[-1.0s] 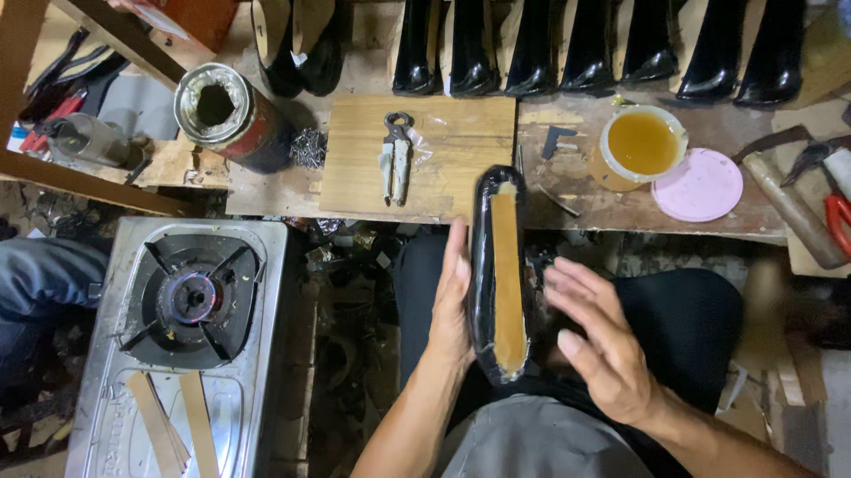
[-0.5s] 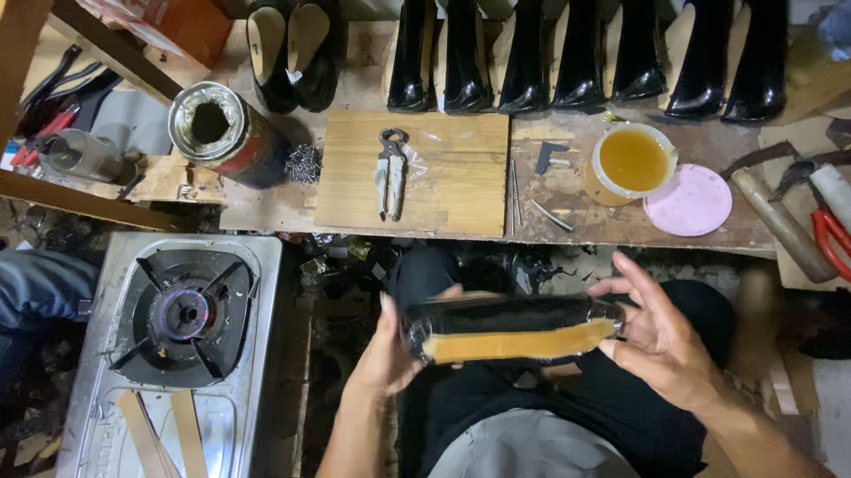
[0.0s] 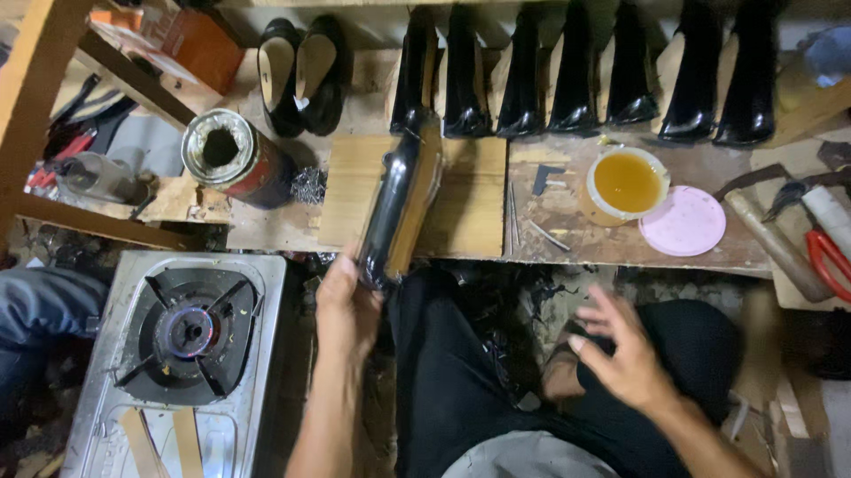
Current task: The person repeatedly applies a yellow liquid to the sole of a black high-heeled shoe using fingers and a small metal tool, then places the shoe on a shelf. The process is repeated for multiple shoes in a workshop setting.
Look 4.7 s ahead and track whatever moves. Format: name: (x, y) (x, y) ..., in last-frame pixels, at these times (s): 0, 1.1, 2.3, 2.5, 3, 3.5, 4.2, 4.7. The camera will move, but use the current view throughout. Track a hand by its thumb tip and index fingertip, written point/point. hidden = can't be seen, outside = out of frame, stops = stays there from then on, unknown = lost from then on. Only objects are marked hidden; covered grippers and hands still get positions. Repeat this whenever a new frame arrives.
black glossy shoe with tan sole: (402, 199) (368, 74) stops
black glossy shoe with tan sole: (322, 74) (322, 74) (312, 77) (312, 77) (348, 130) (507, 346) (522, 330) (543, 341)
left hand: (342, 258)/(366, 236) (328, 113)/(321, 105) (308, 90)/(284, 78) (303, 82)/(284, 81) (337, 193)/(345, 180) (467, 316)/(510, 305) (489, 304)/(518, 268) (510, 324)/(537, 277)
right hand: (575, 341)/(592, 285) (514, 359)/(512, 318) (517, 374)/(511, 342) (518, 377)/(514, 341) (523, 376)/(518, 345) (610, 230)/(627, 201) (560, 361)/(546, 322) (548, 359)/(532, 338)

